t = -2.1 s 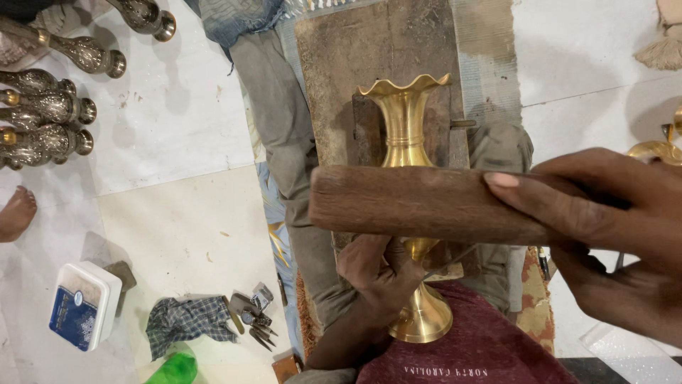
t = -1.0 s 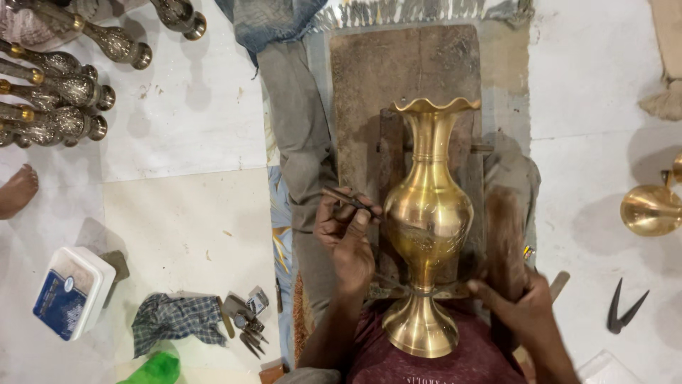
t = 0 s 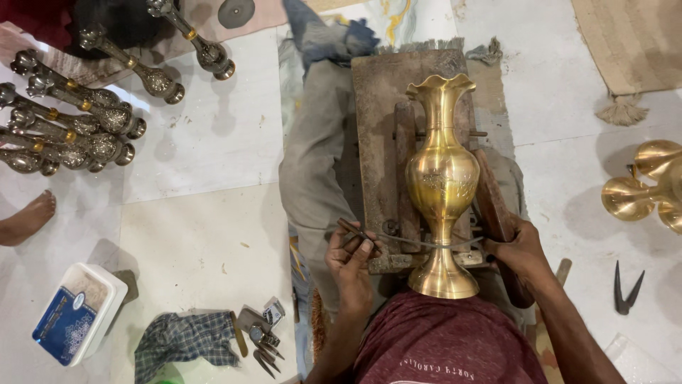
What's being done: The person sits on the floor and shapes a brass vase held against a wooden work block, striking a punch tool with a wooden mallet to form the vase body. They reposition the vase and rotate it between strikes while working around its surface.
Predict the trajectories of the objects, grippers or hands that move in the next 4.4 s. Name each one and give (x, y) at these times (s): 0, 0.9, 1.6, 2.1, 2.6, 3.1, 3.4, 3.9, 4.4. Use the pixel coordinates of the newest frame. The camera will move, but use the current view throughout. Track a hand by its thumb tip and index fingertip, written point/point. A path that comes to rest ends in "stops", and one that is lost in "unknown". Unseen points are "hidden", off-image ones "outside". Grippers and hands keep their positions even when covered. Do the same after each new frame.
brass vase with fluted rim: (441, 183) (453, 210) (456, 216) (462, 218) (464, 225) (451, 202) (447, 203) (441, 204) (437, 205)
wooden mallet stick: (499, 219) (523, 312) (466, 368) (587, 236) (540, 216) (530, 233) (495, 189) (505, 173) (556, 230)
metal punch tool: (360, 234) (375, 239) (399, 261) (427, 181) (423, 179) (443, 205) (439, 211) (444, 210) (461, 221)
left hand: (367, 244)/(356, 226) (382, 247)/(375, 233) (405, 269)/(398, 254) (437, 193)/(431, 171) (437, 191)/(432, 168) (440, 222)/(445, 189) (440, 233)/(431, 195) (436, 232)/(433, 201) (447, 253)/(462, 206)
right hand: (480, 244)/(486, 216) (497, 318)/(508, 286) (492, 378)/(474, 340) (520, 274)/(530, 252) (500, 255)/(508, 244) (509, 269)/(515, 257) (553, 231)/(532, 187) (580, 221)/(550, 199) (593, 257)/(579, 224)

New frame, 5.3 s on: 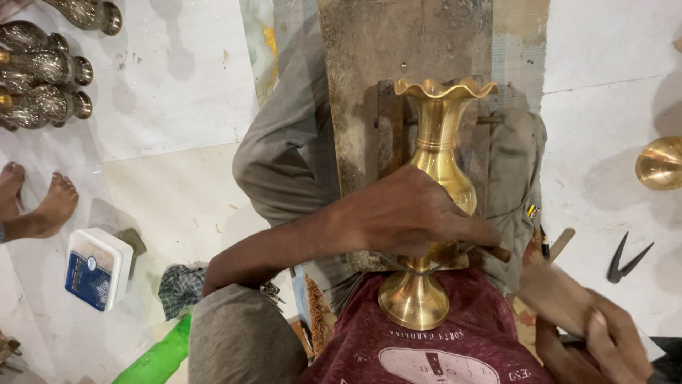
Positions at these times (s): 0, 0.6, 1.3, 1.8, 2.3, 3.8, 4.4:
brass vase with fluted rim: (439, 181) (430, 194) (429, 186) (433, 212) (434, 208) (442, 185) (439, 199)
wooden mallet stick: (570, 304) (530, 246) (599, 238) (509, 184) (483, 167) (565, 252) (567, 223)
metal punch tool: (485, 250) (478, 215) (457, 216) (428, 202) (414, 205) (473, 217) (374, 142)
left hand: (460, 211)/(510, 230) (435, 215)/(493, 202) (424, 228)/(464, 198) (413, 227)/(423, 186) (413, 218)/(409, 190) (452, 224)/(492, 207) (384, 155)/(375, 132)
right hand: (554, 304)/(585, 277) (510, 287)/(544, 249) (571, 278)/(588, 242) (585, 228)/(566, 168) (577, 198)/(515, 142) (596, 285)/(605, 268) (481, 263)/(504, 217)

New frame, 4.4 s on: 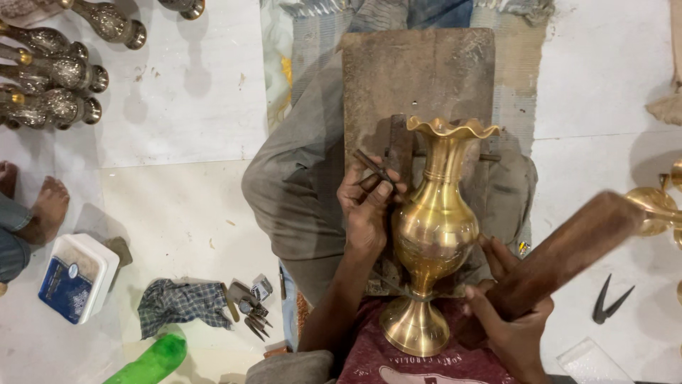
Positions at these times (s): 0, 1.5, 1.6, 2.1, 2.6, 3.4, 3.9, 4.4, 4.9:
brass vase with fluted rim: (435, 229) (444, 213) (445, 210) (445, 215) (438, 228) (440, 221) (440, 218) (425, 209) (419, 230)
wooden mallet stick: (554, 261) (572, 231) (549, 236) (525, 228) (526, 244) (549, 243) (542, 235) (487, 223) (441, 208)
metal punch tool: (376, 171) (380, 151) (380, 149) (389, 155) (379, 169) (378, 162) (413, 217) (416, 225) (395, 242)
left hand: (386, 184)/(378, 161) (389, 161)/(378, 135) (389, 158)/(379, 133) (400, 171)/(388, 143) (389, 184)/(382, 157) (386, 179)/(380, 149) (415, 222)/(407, 201) (414, 224)/(419, 211) (408, 246)/(392, 223)
right hand: (472, 296)/(495, 252) (498, 275)/(517, 224) (491, 277)/(506, 226) (471, 275)/(482, 230) (466, 285)/(476, 242) (472, 293)/(491, 252) (492, 275)/(494, 264) (506, 265)/(517, 208) (536, 245)/(503, 197)

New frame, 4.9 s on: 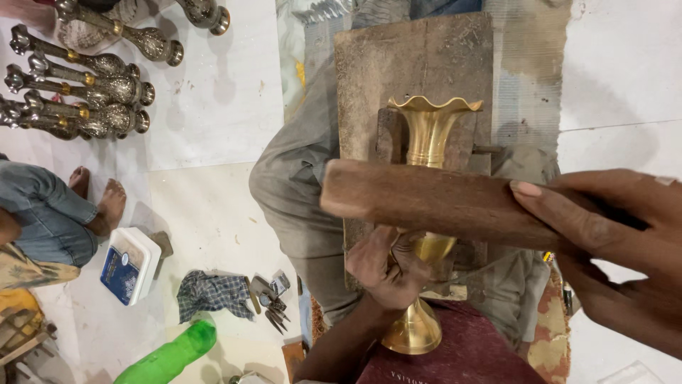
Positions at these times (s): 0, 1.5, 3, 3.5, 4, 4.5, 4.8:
brass vase with fluted rim: (426, 229) (417, 206) (429, 208) (425, 212) (426, 213) (433, 238) (435, 237)
wooden mallet stick: (448, 206) (523, 278) (551, 318) (652, 277) (551, 233) (441, 215) (423, 214)
metal punch tool: (401, 241) (443, 251) (477, 266) (464, 244) (433, 239) (399, 265) (401, 267)
left hand: (415, 245)/(398, 221) (433, 265)/(473, 229) (445, 234)/(497, 248) (425, 253)/(462, 228) (429, 247)/(445, 225) (423, 260)/(418, 223) (416, 254)/(421, 240)
right hand: (557, 248)/(511, 192) (550, 320)/(565, 332) (539, 325)/(559, 314) (596, 307)/(609, 290) (631, 282)/(596, 238) (559, 234)/(485, 182) (548, 243)/(460, 195)

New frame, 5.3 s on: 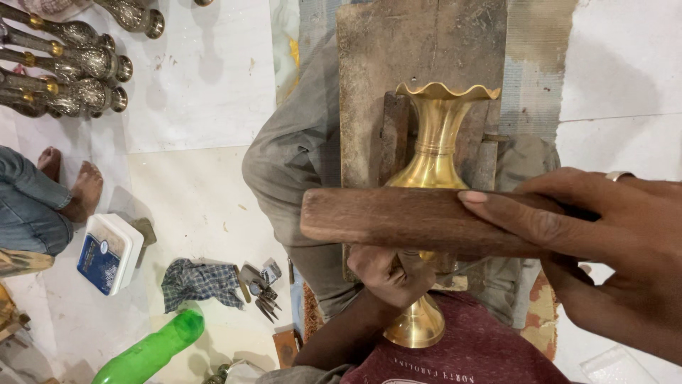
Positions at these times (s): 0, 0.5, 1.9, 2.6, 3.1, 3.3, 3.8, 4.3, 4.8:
brass vase with fluted rim: (428, 187) (422, 196) (413, 197) (410, 189) (421, 196) (422, 198) (426, 196) (425, 196) (423, 189)
wooden mallet stick: (426, 221) (448, 227) (518, 262) (529, 316) (512, 245) (516, 237) (593, 274) (531, 260) (482, 224)
metal punch tool: (401, 263) (398, 266) (456, 249) (460, 269) (458, 226) (464, 233) (477, 243) (450, 235) hidden
left hand: (426, 250)/(418, 233) (418, 248)/(413, 240) (435, 256)/(470, 232) (444, 249)/(476, 258) (421, 236)/(463, 211) (434, 258)/(464, 213) (438, 251)/(479, 216) (444, 251)/(470, 221) (414, 246)/(430, 214)
right hand: (537, 260)/(477, 198) (541, 246)/(478, 213) (542, 301)/(559, 281) (481, 308)/(507, 298) (491, 283)/(525, 247) (500, 276)/(534, 235) (535, 306)/(566, 270) (552, 308)/(564, 270) (565, 271)/(542, 206)

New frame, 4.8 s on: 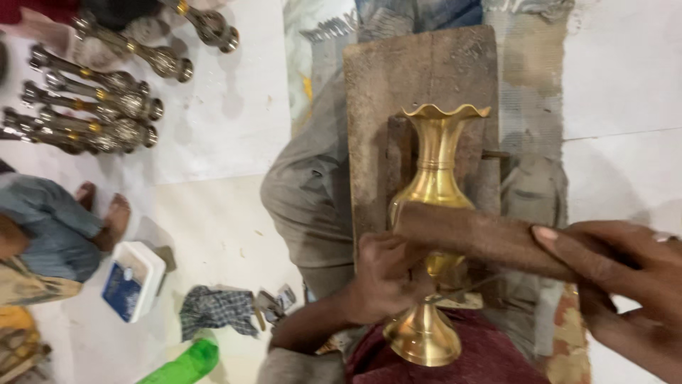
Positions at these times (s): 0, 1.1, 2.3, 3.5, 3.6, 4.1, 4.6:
brass vase with fluted rim: (432, 208) (438, 220) (463, 227) (489, 245) (490, 241) (482, 235) (482, 218)
wooden mallet stick: (496, 243) (436, 271) (627, 248) (465, 210) (468, 195) (569, 203) (644, 285)
metal punch tool: hidden hidden (413, 218) (461, 244) (468, 236) (501, 234) (508, 253)
left hand: (426, 265)/(441, 233) (434, 262)/(425, 250) (423, 229)/(415, 212) (469, 253)/(472, 228) (478, 261)/(479, 229) (473, 252)/(496, 227) (486, 261)/(526, 228)
right hand: (587, 290)/(555, 223) (528, 314)/(451, 267) (531, 284)/(552, 241) (600, 236)/(480, 192) (611, 229)/(502, 177) (666, 266)/(608, 207) (663, 325)/(675, 290)

